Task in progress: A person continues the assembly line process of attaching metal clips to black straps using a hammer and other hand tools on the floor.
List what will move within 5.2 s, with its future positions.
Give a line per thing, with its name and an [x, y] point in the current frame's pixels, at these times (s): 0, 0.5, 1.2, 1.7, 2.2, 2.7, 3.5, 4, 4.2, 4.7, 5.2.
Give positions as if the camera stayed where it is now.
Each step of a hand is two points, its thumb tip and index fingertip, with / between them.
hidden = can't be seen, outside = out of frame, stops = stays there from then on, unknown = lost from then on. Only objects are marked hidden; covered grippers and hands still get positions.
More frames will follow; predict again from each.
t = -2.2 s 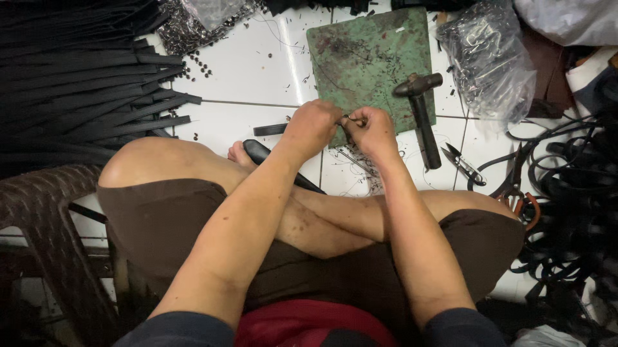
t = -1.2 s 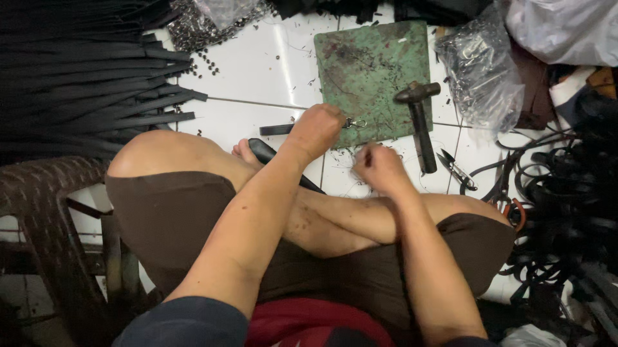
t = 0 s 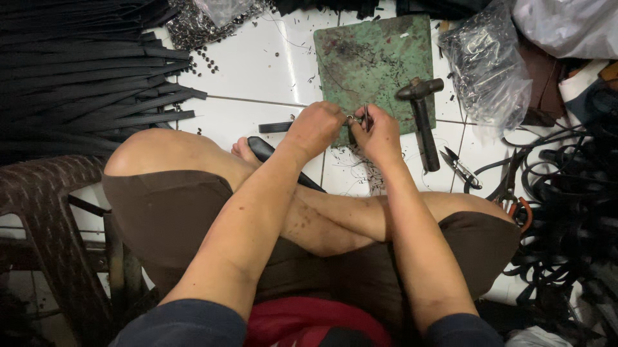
thin metal punch rod: [366, 118] [367, 116] [366, 121] [372, 121] [345, 174] [356, 161] [377, 134] [375, 128] [365, 133] [366, 114] [362, 115]
right hand: [352, 124]/[356, 117] [348, 124]/[357, 116] [353, 123]/[354, 120] [364, 112]/[361, 115] [350, 156]/[356, 145] [344, 187]/[350, 182] [377, 139]/[372, 132] [373, 124]/[374, 123] [377, 146]/[372, 142] [368, 112]/[363, 113] [359, 114]/[356, 114]

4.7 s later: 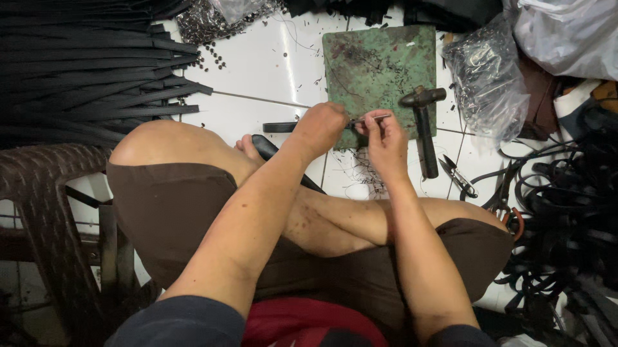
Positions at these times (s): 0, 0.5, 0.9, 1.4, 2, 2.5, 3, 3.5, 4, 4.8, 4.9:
black strap loop with metal clip: [291, 126] [289, 127] [290, 126] [289, 127] [291, 127] [288, 128] [292, 127] [291, 127] [288, 131] [351, 211] [352, 227]
hammer: [424, 125] [424, 125] [424, 125] [424, 125] [424, 125] [421, 120] [381, 141] [389, 128] [417, 117] [419, 126] [419, 126]
thin metal punch rod: [370, 119] [366, 119] [363, 120] [361, 120] [358, 117] [354, 118] [351, 115] [355, 117] hidden hidden hidden
left hand: [338, 122]/[336, 127] [337, 124]/[338, 124] [339, 124]/[343, 109] [339, 126]/[343, 108] [363, 120]/[368, 116] [351, 123]/[356, 118] [348, 126]/[348, 127] [349, 125]/[349, 124] [339, 125]/[339, 115] [411, 251]/[412, 238] [412, 265]/[419, 255]
right hand: [371, 117]/[366, 118] [363, 118]/[359, 118] [362, 119]/[359, 119] [358, 120]/[356, 121] [351, 124]/[350, 124] [414, 130]/[430, 124] [376, 148]/[382, 157] [379, 138]/[391, 144] [411, 123]/[425, 121] [389, 213]/[383, 224] [385, 218]/[378, 230]

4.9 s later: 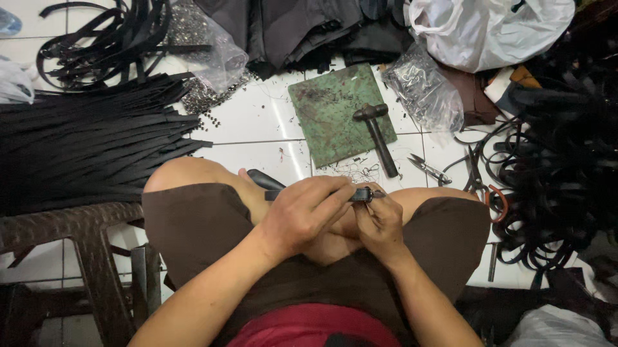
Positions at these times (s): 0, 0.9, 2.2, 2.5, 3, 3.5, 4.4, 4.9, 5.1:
black strap loop with metal clip: [317, 195] [129, 72] hidden hidden hidden hidden hidden hidden hidden
black strap: hidden hidden hidden [281, 149] [310, 166] [305, 162] stops
orange-handled scissors: [479, 183] [479, 183] [479, 183] [479, 183] [479, 183] [476, 183] [417, 196] [361, 177] [357, 175]
thin metal punch rod: hidden [361, 165] [331, 180] [332, 189] [337, 192] stops
left hand: [352, 197]/[357, 190] [91, 51]/[87, 55] [151, 131]/[145, 127] [278, 154]/[286, 148] [336, 171]/[340, 173] [332, 160]/[335, 162] [326, 154]/[326, 163] [321, 155]/[326, 156] [321, 156]/[327, 156]
right hand: [349, 192]/[346, 203] [355, 170]/[352, 177] [337, 190]/[337, 186] [333, 175]/[333, 168] [364, 167]/[357, 170] [470, 211]/[473, 194] [415, 218]/[421, 194] [369, 209]/[374, 183] [367, 205]/[371, 183]

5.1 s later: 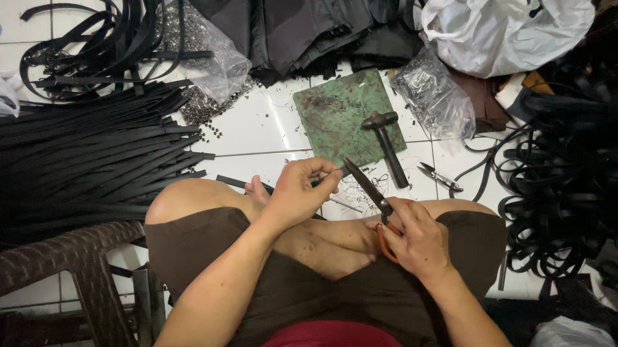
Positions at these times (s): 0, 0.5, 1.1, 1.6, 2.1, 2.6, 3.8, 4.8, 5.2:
black strap: [314, 182] [318, 184] [308, 177] [328, 172] [319, 161] [318, 161] [326, 174] [322, 179] [328, 182]
orange-handled scissors: [381, 205] [388, 219] [516, 179] [497, 196] [488, 189] stops
metal snap clip: hidden hidden hidden hidden hidden [471, 135] [357, 174] [355, 177] [360, 181]
left hand: [336, 176]/[341, 175] [343, 180]/[350, 179] [333, 164]/[326, 168] [345, 175]/[342, 165] [338, 161]/[341, 151] [339, 155]/[341, 157] [353, 175]/[358, 172] [347, 173]/[348, 177] [350, 185]/[354, 183]
right hand: [382, 223]/[386, 200] [386, 240]/[364, 223] [494, 188]/[508, 174] [489, 199]/[490, 195] [444, 128]/[448, 125] [477, 126]/[475, 126] [366, 175]/[361, 169] [354, 180]/[352, 179] [361, 182]/[358, 184]

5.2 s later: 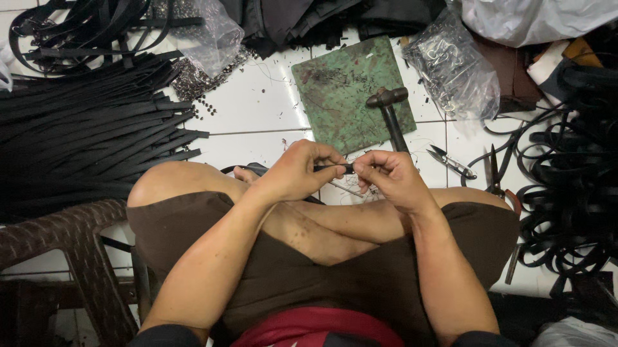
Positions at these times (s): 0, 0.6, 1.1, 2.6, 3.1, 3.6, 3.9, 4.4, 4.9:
black strap: [320, 168] [322, 166] [322, 167] [322, 161] [316, 154] [325, 160] [325, 139] [277, 126] [270, 134]
metal snap clip: [355, 167] [360, 167] [360, 167] hidden [342, 151] [354, 161] [355, 139] [382, 133] [344, 135]
left hand: [341, 172]/[346, 170] [334, 175]/[336, 176] [338, 170]/[345, 174] [341, 165]/[340, 160] [334, 170]/[332, 167] [345, 155]/[343, 154] [345, 141]/[341, 142] [219, 121]/[211, 132] [229, 121]/[237, 107]

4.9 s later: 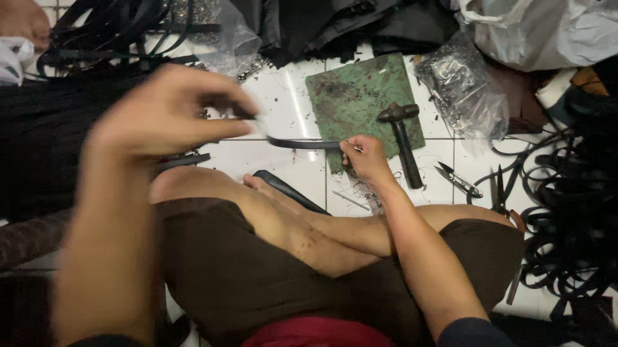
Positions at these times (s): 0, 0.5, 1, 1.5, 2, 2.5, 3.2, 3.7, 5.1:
black strap: [282, 143] [273, 150] [277, 154] [279, 156] stops
thin metal punch rod: [351, 200] [351, 200] [351, 200] [351, 200] [351, 200] [351, 200] [351, 200] [351, 200] [354, 141]
left hand: [248, 130]/[256, 115] [327, 139]/[328, 139] [328, 147]/[329, 145] [331, 146]/[333, 145] [332, 147]/[335, 145] [332, 146]/[335, 146] [332, 146]/[334, 146] [333, 154]/[336, 147] [333, 154]/[333, 136]
right hand: [342, 143]/[343, 147] [340, 147]/[342, 150] [341, 147]/[345, 151] [347, 150]/[345, 153] [347, 151]/[347, 152] [349, 149]/[350, 151] [345, 149]/[348, 147] [346, 152]/[345, 149] [357, 138]/[354, 138]

